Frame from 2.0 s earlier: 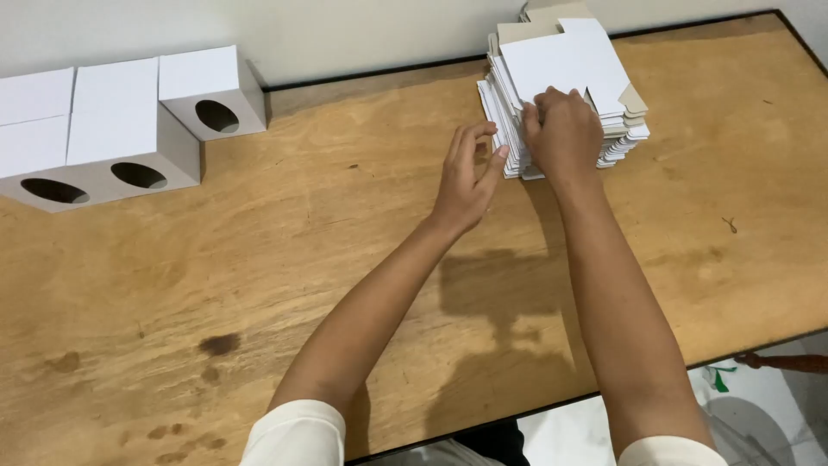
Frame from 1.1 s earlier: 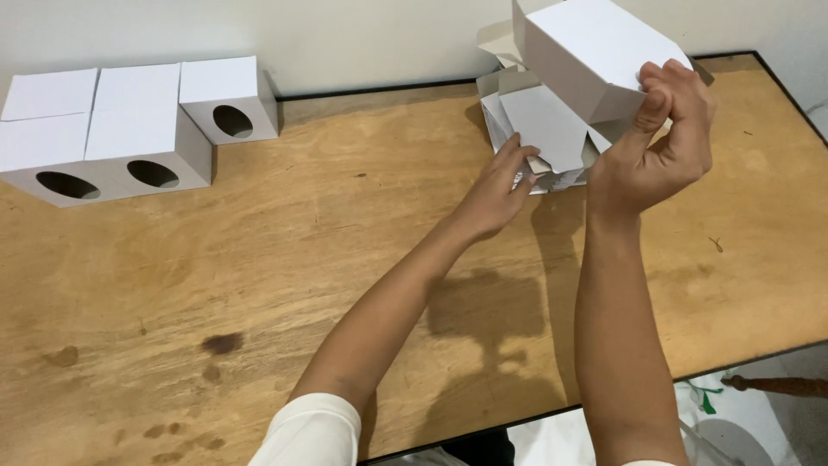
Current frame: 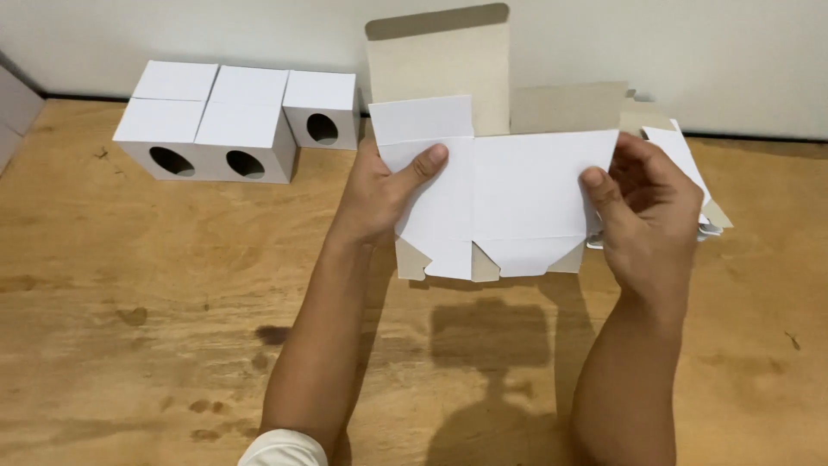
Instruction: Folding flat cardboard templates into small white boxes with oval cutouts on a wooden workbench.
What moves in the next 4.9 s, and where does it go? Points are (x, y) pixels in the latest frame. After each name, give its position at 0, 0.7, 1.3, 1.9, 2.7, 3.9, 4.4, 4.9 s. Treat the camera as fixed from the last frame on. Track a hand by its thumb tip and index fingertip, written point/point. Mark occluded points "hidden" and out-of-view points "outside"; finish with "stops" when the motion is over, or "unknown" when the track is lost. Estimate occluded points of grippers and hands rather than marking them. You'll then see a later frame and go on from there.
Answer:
white cardboard box template with oval cutout: (492, 188) (478, 228) (455, 251) (464, 265) (451, 309) (463, 269) (470, 270) (528, 180)
left hand: (441, 148)/(447, 124) (498, 220)/(493, 194) (440, 208)/(421, 218) (439, 238)/(433, 249) (439, 270)/(418, 276) (441, 243)/(425, 256) (465, 210)/(458, 187) (437, 167)/(373, 79)
right hand: (591, 169)/(606, 134) (506, 216)/(513, 208) (528, 219)/(519, 209) (526, 238)/(519, 234) (482, 257)/(495, 265) (518, 239)/(522, 245) (556, 210)/(554, 231) (698, 165)/(679, 178)

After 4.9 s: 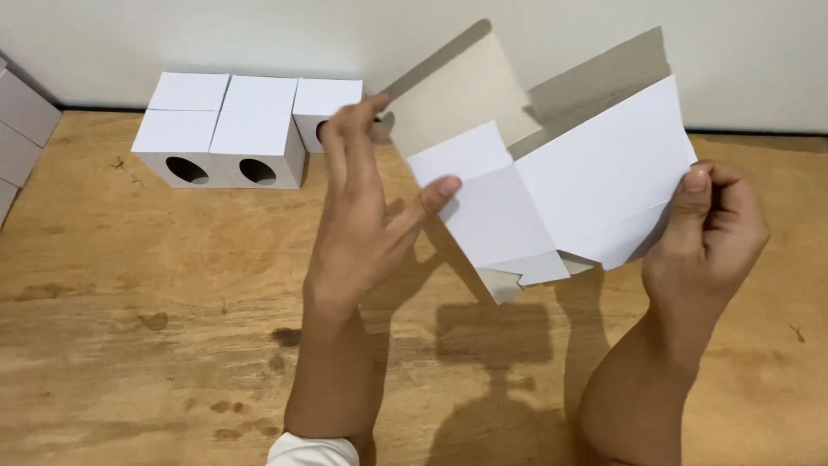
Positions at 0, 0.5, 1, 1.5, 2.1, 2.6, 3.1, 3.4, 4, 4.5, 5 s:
white cardboard box template with oval cutout: (537, 188) (516, 181) (522, 191) (496, 250) (504, 220) (509, 205) (508, 192) (496, 174) (503, 197) (504, 220) (494, 223)
left hand: (452, 180)/(388, 96) (477, 194)/(450, 123) (514, 216)/(468, 115) (486, 239)/(484, 235) (489, 199)/(478, 203) (510, 206)/(491, 214) (478, 195)/(473, 226) (473, 202)/(459, 238) (460, 204)/(451, 233) (505, 222)/(472, 222) (501, 225)/(483, 205)
right hand: (702, 170)/(684, 183) (599, 178)/(587, 166) (574, 223)/(589, 260) (527, 269)/(505, 245) (560, 223)/(554, 216) (566, 207)/(563, 204) (589, 204)/(565, 213) (597, 204)/(564, 223) (579, 211)/(551, 230) (533, 204)/(532, 215) (511, 208)/(513, 212)

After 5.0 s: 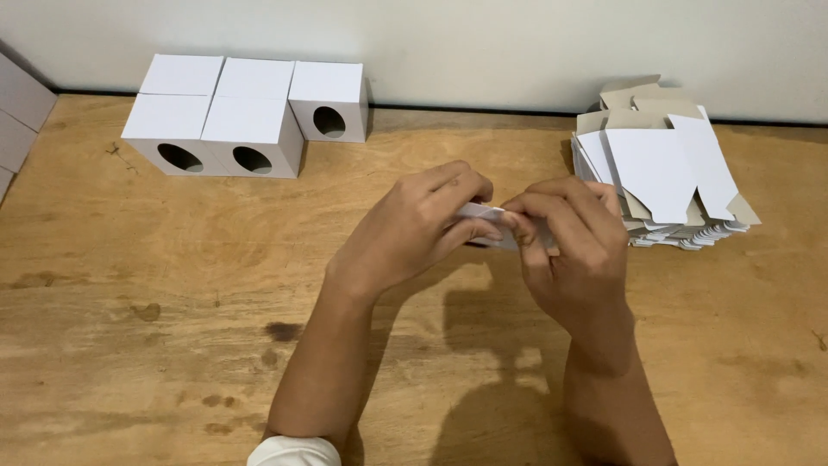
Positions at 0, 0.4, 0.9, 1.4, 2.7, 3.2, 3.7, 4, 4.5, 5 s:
white cardboard box template with oval cutout: (492, 223) (498, 201) (524, 172) (514, 183) (499, 217) (498, 211) (486, 213) (496, 224) (479, 261) (465, 285)
left hand: (499, 225)/(480, 202) (433, 174)/(386, 128) (520, 246)/(374, 76) (521, 250)/(408, 78) (510, 286)/(470, 118) (503, 271)/(442, 92) (499, 272)/(438, 95) (505, 282)/(462, 104) (398, 248)/(443, 151) (416, 211)/(493, 214)
right hand: (511, 206)/(513, 211) (602, 179)/(606, 175) (628, 187)/(635, 185) (550, 222)/(555, 184) (529, 256)/(525, 237) (526, 243)/(531, 224) (529, 230)/(534, 233) (506, 269)/(530, 245) (653, 241)/(627, 190) (551, 260)/(556, 252)

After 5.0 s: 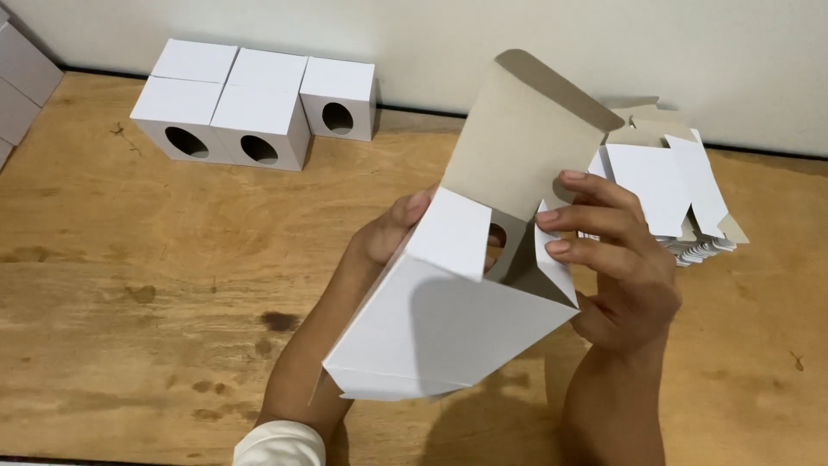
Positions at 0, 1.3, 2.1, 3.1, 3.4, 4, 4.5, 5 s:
white cardboard box template with oval cutout: (466, 278) (523, 186) (539, 147) (535, 181) (531, 181) (528, 175) (578, 176) (550, 188)
left hand: (423, 204)/(496, 213) (524, 230)/(515, 214) (503, 183)/(521, 192) (545, 247)/(520, 197) (542, 254)/(526, 204) (538, 250)/(520, 191) (508, 259)/(495, 135) (444, 166)/(500, 143)
right hand: (551, 257)/(556, 249) (532, 224)/(529, 221) (614, 190)/(582, 207) (566, 223)/(553, 220) (531, 240)/(542, 225) (522, 237)/(551, 216) (678, 190)/(706, 178) (647, 169)/(675, 131)

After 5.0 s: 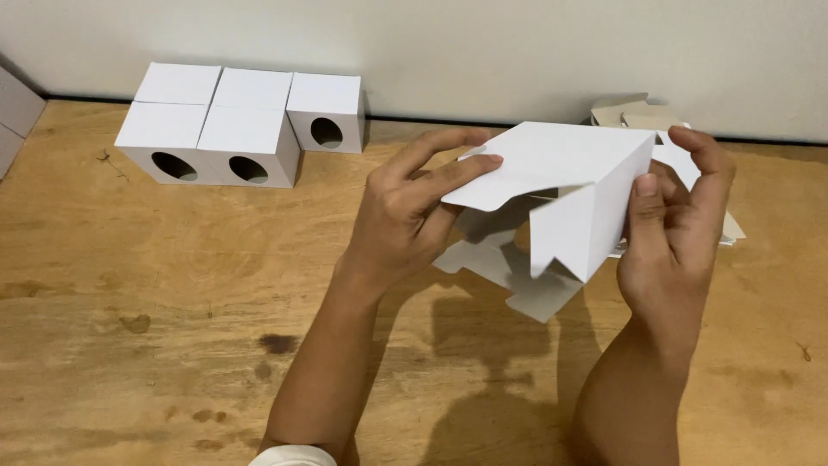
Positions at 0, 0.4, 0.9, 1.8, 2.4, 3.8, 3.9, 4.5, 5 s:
white cardboard box template with oval cutout: (550, 201) (510, 177) (583, 168) (558, 166) (532, 189) (525, 191) (528, 191) (535, 195) (544, 198)
left hand: (439, 182)/(496, 159) (440, 165)/(465, 138) (493, 203)/(511, 174) (510, 239)/(429, 122) (504, 254)/(431, 109) (509, 249)/(445, 110) (514, 253)/(454, 114) (520, 259)/(469, 121) (521, 265)/(497, 136)
right hand: (648, 177)/(675, 136) (575, 274)/(618, 153) (625, 210)/(697, 134) (656, 201)/(772, 144) (578, 219)/(575, 229) (597, 206)/(570, 227) (596, 219)/(567, 235) (559, 218)/(555, 226) (526, 236)/(526, 249)

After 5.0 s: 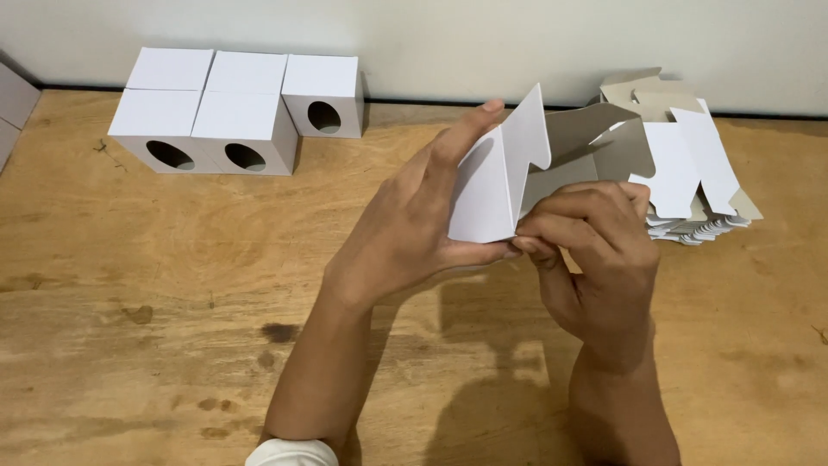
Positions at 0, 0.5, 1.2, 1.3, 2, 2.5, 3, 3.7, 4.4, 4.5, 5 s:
white cardboard box template with oval cutout: (543, 181) (523, 213) (538, 194) (532, 206) (541, 156) (524, 150) (512, 149) (556, 139) (553, 142) (552, 140) (538, 168)
left hand: (521, 252)/(492, 115) (509, 260)/(486, 109) (452, 220)/(441, 119) (445, 222)/(447, 133) (531, 244)/(460, 78) (534, 206)/(491, 128) (522, 196)/(507, 161) (533, 213)/(514, 167) (525, 211)/(512, 171) (522, 210)/(513, 169) (459, 166)/(427, 122)
right hand: (524, 222)/(525, 235) (549, 222)/(553, 220) (639, 283)/(713, 182) (615, 285)/(678, 184) (521, 235)/(612, 174) (524, 227)/(548, 178) (543, 238)/(527, 193) (530, 242)/(651, 142) (524, 231)/(645, 140) (523, 231)/(642, 141) (532, 269)/(628, 150)

